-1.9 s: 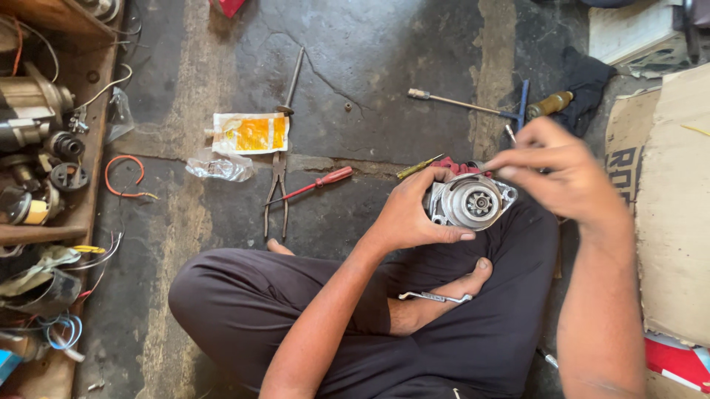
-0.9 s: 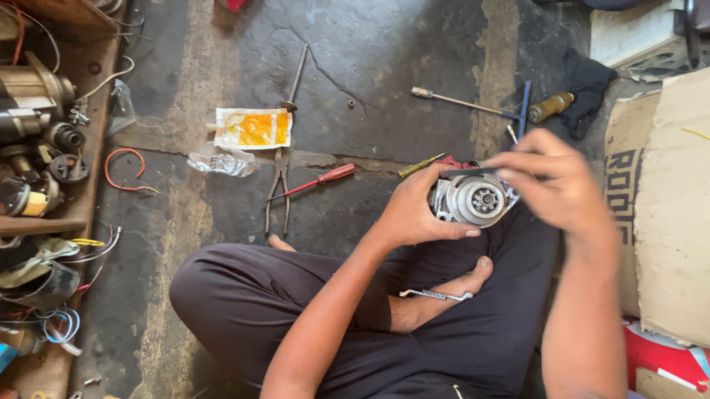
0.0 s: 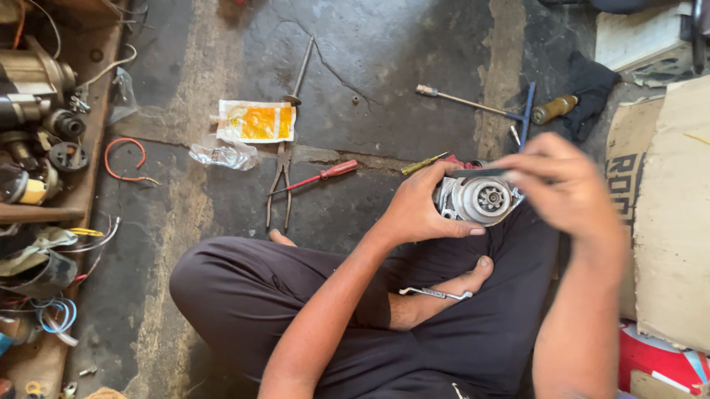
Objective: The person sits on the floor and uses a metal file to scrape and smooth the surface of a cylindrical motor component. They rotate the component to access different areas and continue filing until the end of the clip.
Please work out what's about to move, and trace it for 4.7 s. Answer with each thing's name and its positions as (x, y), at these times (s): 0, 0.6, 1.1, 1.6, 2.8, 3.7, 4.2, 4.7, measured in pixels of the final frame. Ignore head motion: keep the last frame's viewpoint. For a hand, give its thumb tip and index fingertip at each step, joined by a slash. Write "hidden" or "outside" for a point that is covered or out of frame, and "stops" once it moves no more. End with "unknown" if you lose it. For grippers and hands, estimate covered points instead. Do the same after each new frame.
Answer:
flat blue metal file: (479, 173) (485, 234) (476, 231) (466, 228) (468, 240) (465, 208) (466, 232) (468, 221)
left hand: (477, 233)/(460, 169) (463, 232)/(461, 171) (465, 225)/(457, 169) (465, 221)/(463, 170) stops
right hand: (504, 173)/(496, 153) (492, 250)/(498, 234) (477, 243)/(477, 224) (469, 248)/(473, 232) (462, 238)/(467, 221) (468, 236)/(473, 221) (462, 231)/(472, 217) (461, 226)/(471, 212)

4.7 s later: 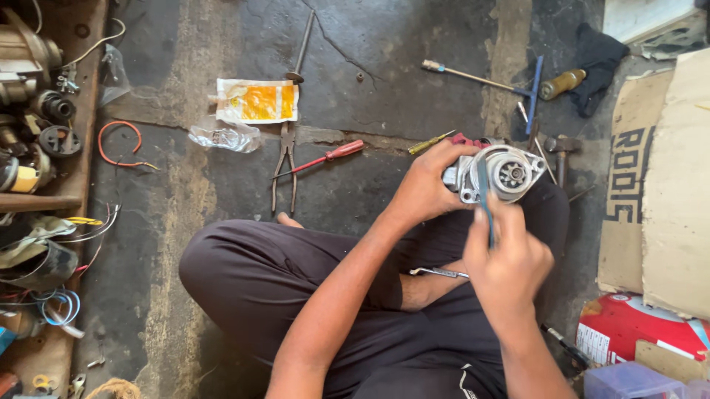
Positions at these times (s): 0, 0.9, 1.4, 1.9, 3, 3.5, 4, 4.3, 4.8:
silver and black starter motor: (498, 174) (495, 175) (490, 178) (490, 175) (487, 174) (489, 172) (487, 177) (491, 157) (470, 200)
flat blue metal file: (486, 202) (481, 190) (486, 221) (482, 207) (457, 219) (465, 199) (471, 245) (550, 235) (519, 214)
left hand: (479, 199)/(476, 153) (479, 201)/(470, 158) (477, 202)/(470, 156) (474, 201)/(467, 156) (475, 199)/(465, 154) (470, 195)/(464, 156) (464, 199)/(456, 161) (485, 186)/(457, 148) (471, 220)/(472, 183)
right hand: (478, 207)/(489, 193) (481, 215)/(489, 197) (481, 216)/(490, 204) (477, 217)/(485, 205) (464, 240)/(471, 226) (465, 216)/(474, 203) (493, 263)/(495, 243) (547, 264)/(564, 242) (519, 237)/(526, 212)

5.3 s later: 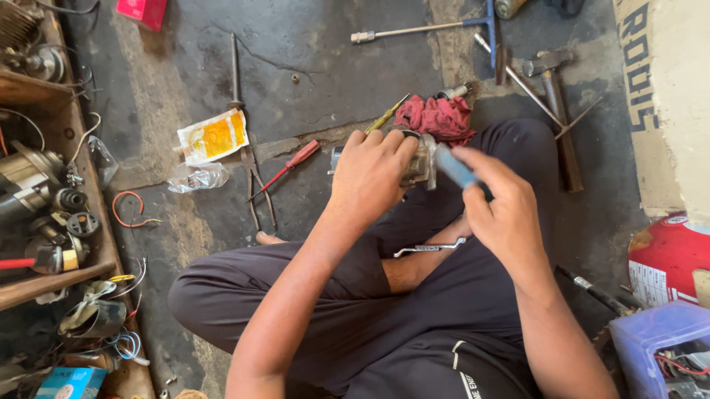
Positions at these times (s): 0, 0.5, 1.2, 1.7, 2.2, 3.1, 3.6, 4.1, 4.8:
flat blue metal file: (458, 171) (456, 159) (447, 159) (448, 158) (435, 152) (432, 143) (435, 150) (434, 157) (432, 146)
left hand: (398, 178)/(409, 149) (397, 179)/(405, 152) (394, 171)/(399, 148) (392, 174)/(398, 146) (394, 165)/(400, 143) (394, 174)/(405, 134) (389, 169)/(400, 142) stops
right hand: (463, 183)/(461, 155) (448, 161)/(447, 137) (438, 162)/(436, 139) (439, 159)/(436, 136) (434, 158)/(435, 136) stops

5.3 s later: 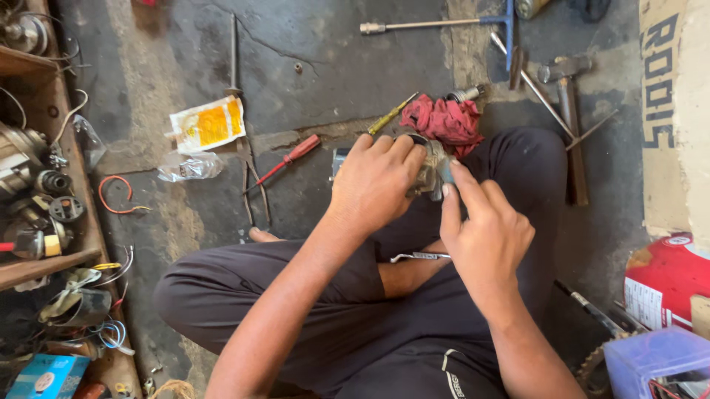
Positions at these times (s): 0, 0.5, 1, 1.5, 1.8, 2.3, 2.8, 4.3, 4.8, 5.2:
silver and black starter motor: (399, 167) (397, 165) (395, 164) (400, 166) (399, 166) (398, 167) (405, 182) (393, 147) (401, 145) (405, 140)
flat blue metal file: (448, 174) (444, 169) (442, 163) (446, 169) (446, 169) (442, 154) (446, 162) (428, 159) (426, 158) (432, 164)
left hand: (403, 182)/(413, 154) (403, 180)/(413, 157) (404, 177)/(413, 155) (406, 176)/(414, 158) (404, 175)/(412, 156) (406, 183)/(415, 156) (407, 187)/(414, 164) (396, 168)/(391, 113) (400, 170)/(395, 115) (403, 167)/(393, 116)
right hand: (445, 182)/(450, 158) (445, 182)/(451, 158) (446, 184)/(451, 159) (443, 179)/(448, 154) (442, 174)/(449, 150) (447, 169)/(450, 146) (443, 165)/(445, 147) (421, 161)/(422, 140) (421, 162)/(420, 141) (422, 161)/(425, 141)

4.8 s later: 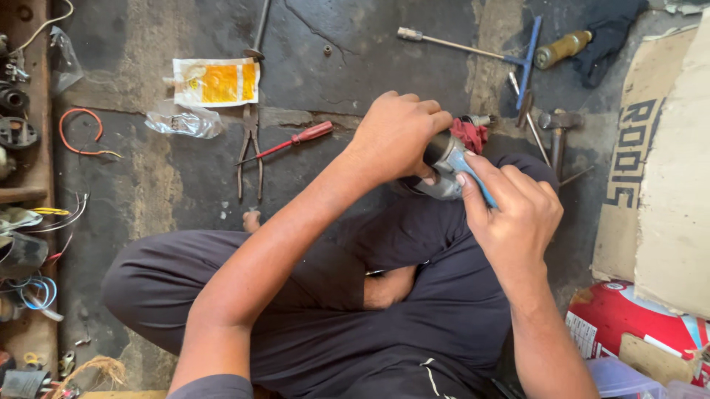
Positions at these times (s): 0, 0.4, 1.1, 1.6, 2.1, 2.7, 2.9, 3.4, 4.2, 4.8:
silver and black starter motor: (437, 161) (441, 157) (430, 173) (424, 180) (427, 187) (434, 187) (435, 175) (434, 167) (431, 166) (445, 184)
flat blue metal file: (474, 177) (475, 184) (477, 216) (470, 201) (471, 226) (464, 219) (475, 226) (474, 202) (476, 197) (525, 148)
long steel T-handle socket wrench: (535, 133) (535, 133) (535, 133) (535, 133) (535, 133) (535, 133) (535, 133) (535, 133) (535, 133) (540, 150)
left hand: (428, 184)/(439, 131) (431, 182)/(437, 131) (432, 201)/(432, 154) (431, 213)/(435, 171) (435, 216)/(437, 184) (436, 212)/(438, 175) (436, 203)/(433, 157) (437, 195)/(433, 144) (434, 191)/(431, 142) (444, 216)/(443, 170)
right hand: (466, 180)/(473, 160) (466, 179)/(476, 162) (471, 211)/(481, 190) (468, 199)/(473, 184) (465, 204)/(473, 190) (465, 215)/(475, 197) (466, 217)/(478, 195) (462, 206)/(475, 188) (471, 192)/(484, 174) (566, 169)/(576, 151)

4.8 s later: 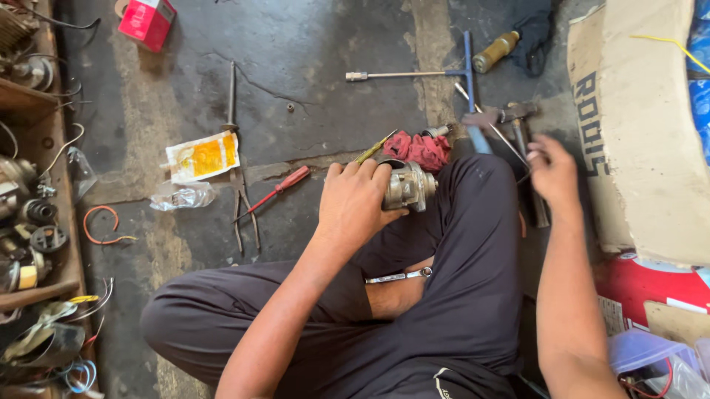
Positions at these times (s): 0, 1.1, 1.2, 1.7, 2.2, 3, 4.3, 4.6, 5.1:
silver and black starter motor: (394, 186) (397, 188) (394, 186) (394, 185) (380, 184) (389, 176) (376, 181) stops
long steel T-handle socket wrench: (503, 140) (526, 159) (519, 157) (513, 153) (492, 150) (522, 165) (504, 149) (500, 149) (514, 138)
left hand: (403, 215)/(387, 174) (397, 203)/(398, 166) (398, 202)/(397, 164) (399, 201)/(403, 162) (385, 176)/(389, 163) (398, 199)/(386, 153) (390, 183)/(395, 150) (393, 179)/(395, 148) (374, 190)/(368, 150)
right hand: (530, 150)/(535, 132) (626, 120)/(585, 150) (617, 120)/(578, 155) (600, 104)/(568, 140) (574, 118)/(545, 136) (619, 139)/(580, 157) (574, 112)/(542, 138) (573, 103)/(544, 138) (588, 135)/(557, 153)

